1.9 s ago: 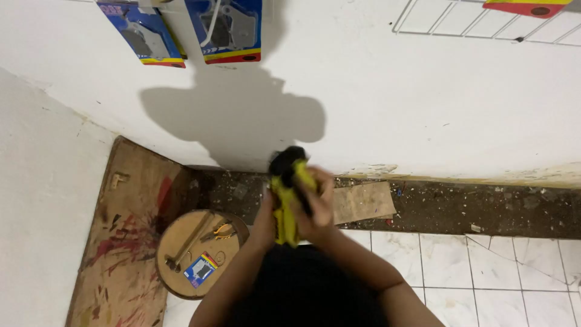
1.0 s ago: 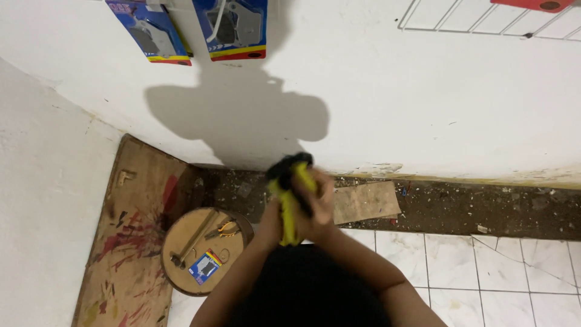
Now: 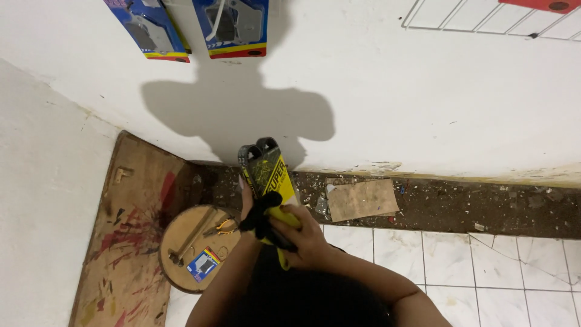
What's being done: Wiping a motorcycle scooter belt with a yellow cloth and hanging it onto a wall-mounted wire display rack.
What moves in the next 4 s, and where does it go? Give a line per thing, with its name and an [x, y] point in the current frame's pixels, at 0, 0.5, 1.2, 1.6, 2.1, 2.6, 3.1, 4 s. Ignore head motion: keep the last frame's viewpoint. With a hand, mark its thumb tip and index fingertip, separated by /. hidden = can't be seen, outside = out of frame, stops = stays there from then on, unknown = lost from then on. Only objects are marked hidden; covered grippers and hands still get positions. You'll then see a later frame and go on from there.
scooter belt in yellow and black sleeve: [270, 180] [269, 170] [253, 175] [243, 166] [253, 174] [264, 180] [278, 185] [287, 188]
yellow cloth with black trim: [273, 226] [280, 212] [297, 199] [277, 223] [291, 215] [302, 191] [313, 177] [317, 170]
left hand: [276, 195]/[257, 169] [254, 207]/[257, 186] [212, 173]/[242, 153] [210, 172]/[238, 153] [212, 173]/[236, 163] [225, 176]/[255, 166] [238, 181]/[269, 170] [271, 189]/[268, 173]
right hand: [276, 245]/[274, 216] [277, 232]/[280, 201] [288, 203]/[289, 181] [279, 233]/[277, 207] [285, 219]/[286, 197] [295, 195]/[297, 177] [305, 182]/[306, 164] [310, 171]/[312, 154]

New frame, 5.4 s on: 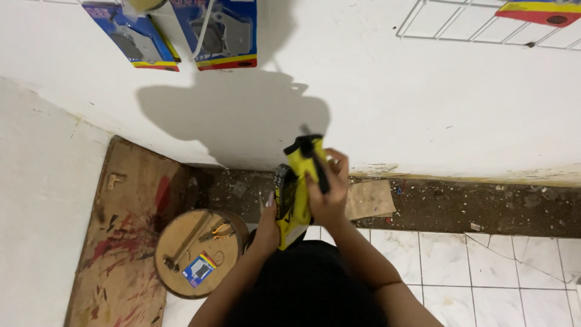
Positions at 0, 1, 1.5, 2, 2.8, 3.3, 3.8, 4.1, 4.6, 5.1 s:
scooter belt in yellow and black sleeve: [287, 203] [287, 208] [291, 205] [270, 199] [293, 213] [294, 211] [297, 210] [284, 204] [293, 207] [297, 191]
yellow cloth with black trim: [308, 173] [310, 176] [316, 163] [328, 193] [320, 183] [317, 182] [329, 180] [316, 208] [327, 215] [336, 212]
left hand: [273, 205]/[272, 190] [286, 219]/[281, 207] [273, 208]/[283, 193] [247, 191]/[273, 187] [291, 200]/[270, 187] [292, 201]/[278, 187] [293, 199]/[278, 185] [278, 189]/[288, 186] [292, 192]/[298, 185] [275, 174]/[276, 164]
right hand: [306, 171]/[311, 152] [305, 179]/[307, 162] [314, 164]/[315, 152] [326, 185]/[328, 175] [315, 184]/[319, 168] [317, 181]/[319, 165] [324, 175]/[332, 155] [313, 205]/[313, 187] [320, 208]/[322, 188] [336, 204]/[333, 196]

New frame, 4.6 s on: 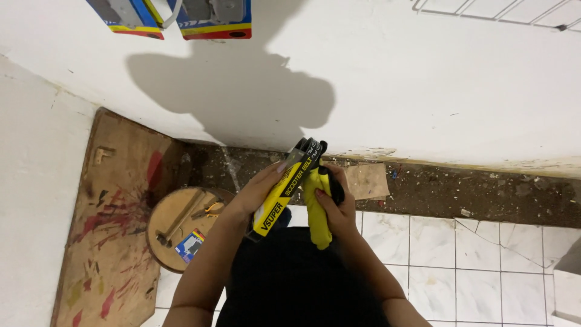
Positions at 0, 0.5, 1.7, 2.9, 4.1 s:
scooter belt in yellow and black sleeve: [284, 190] [288, 174] [281, 173] [271, 171] [283, 166]
yellow cloth with black trim: [319, 200] [329, 196] [331, 187] [324, 170] [307, 166]
left hand: [283, 175]/[291, 167] [266, 156]/[267, 144] [250, 148]/[283, 135] [239, 150]/[269, 140] [282, 140]/[285, 119]
right hand: [312, 193]/[315, 172] [329, 189]/[326, 180] [328, 178]/[338, 155] [323, 161]/[338, 130] [305, 161]/[317, 144]

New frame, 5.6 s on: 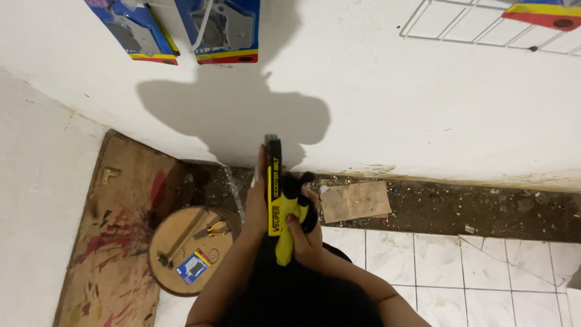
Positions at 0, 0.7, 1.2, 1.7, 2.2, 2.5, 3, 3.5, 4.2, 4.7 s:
scooter belt in yellow and black sleeve: [273, 186] [270, 190] [279, 191] [289, 197] [282, 190] [281, 196] [282, 192] [281, 191] [286, 193] [287, 206]
yellow cloth with black trim: [293, 216] [306, 194] [316, 183] [324, 183] [336, 199] [324, 191] [322, 196] [315, 183] [315, 177] [321, 185]
left hand: [261, 170]/[264, 147] [286, 182]/[246, 159] [283, 184]/[251, 158] [274, 205]/[267, 178] [275, 200]/[274, 187] [281, 203]/[284, 193] [277, 201]/[279, 188] stops
right hand: [287, 212]/[301, 189] [300, 190]/[309, 170] [307, 181]/[315, 158] [322, 179]/[323, 162] [336, 195]/[345, 176] [322, 187]/[332, 169] [314, 197]/[318, 182] [313, 187]/[318, 172] [318, 171]/[323, 156] [322, 178]/[327, 162]

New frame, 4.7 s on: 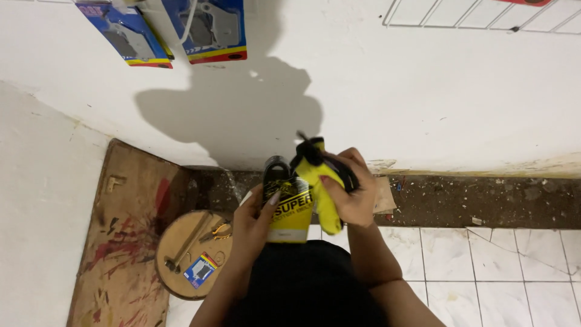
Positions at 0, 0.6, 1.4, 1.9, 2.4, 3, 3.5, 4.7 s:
scooter belt in yellow and black sleeve: [288, 203] [271, 197] [257, 190] [267, 185] [265, 175] [263, 174] [269, 181] [272, 178]
yellow cloth with black trim: [320, 181] [313, 202] [303, 207] [309, 196] [285, 206] [282, 201] [306, 199] [310, 201]
left hand: [280, 201]/[277, 185] [248, 192]/[240, 187] [238, 188]/[232, 177] [247, 181]/[253, 185] [264, 195]/[254, 179] [247, 179]/[255, 180] [254, 182]/[261, 187] [253, 181]/[266, 187]
right hand: [321, 174]/[325, 159] [303, 192]/[305, 175] [296, 197]/[304, 188] [309, 193]/[314, 184] [282, 227]/[289, 206] [283, 218]/[288, 201] [309, 201]/[315, 194] [304, 220]/[316, 207]

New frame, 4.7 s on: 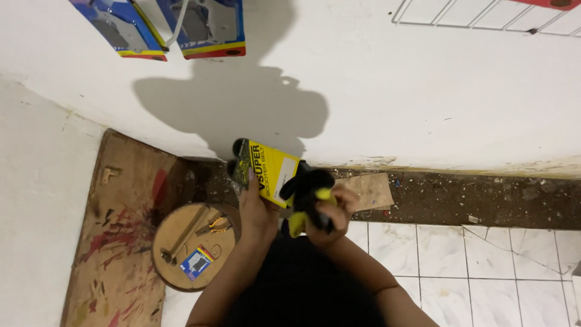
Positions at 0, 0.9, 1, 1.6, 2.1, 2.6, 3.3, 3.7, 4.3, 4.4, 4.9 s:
scooter belt in yellow and black sleeve: [269, 173] [273, 185] [254, 178] [261, 179] [257, 173] [267, 175] [282, 203] [264, 189] [275, 194] [276, 203] [273, 199]
yellow cloth with black trim: [308, 197] [309, 188] [300, 202] [299, 202] [279, 206] [283, 210] [297, 184] [285, 219] [304, 191] [306, 185] [301, 192]
left hand: [249, 175]/[262, 182] [255, 185]/[245, 170] [239, 172]/[225, 171] [235, 180]/[244, 165] [230, 185]/[264, 176] [241, 187]/[269, 180] [261, 193]/[277, 193] [251, 182]/[257, 172] [279, 190]/[255, 169] [290, 199]/[255, 173] [278, 192]/[241, 173]
right hand: [301, 217]/[314, 204] [301, 187]/[311, 177] [293, 198]/[305, 187] [296, 203]/[307, 194] [278, 211]/[284, 193] [277, 214]/[286, 201] [292, 186]/[302, 163] [278, 214]/[283, 186] [293, 189]/[302, 167] [301, 178]/[307, 156] [293, 192]/[301, 166]

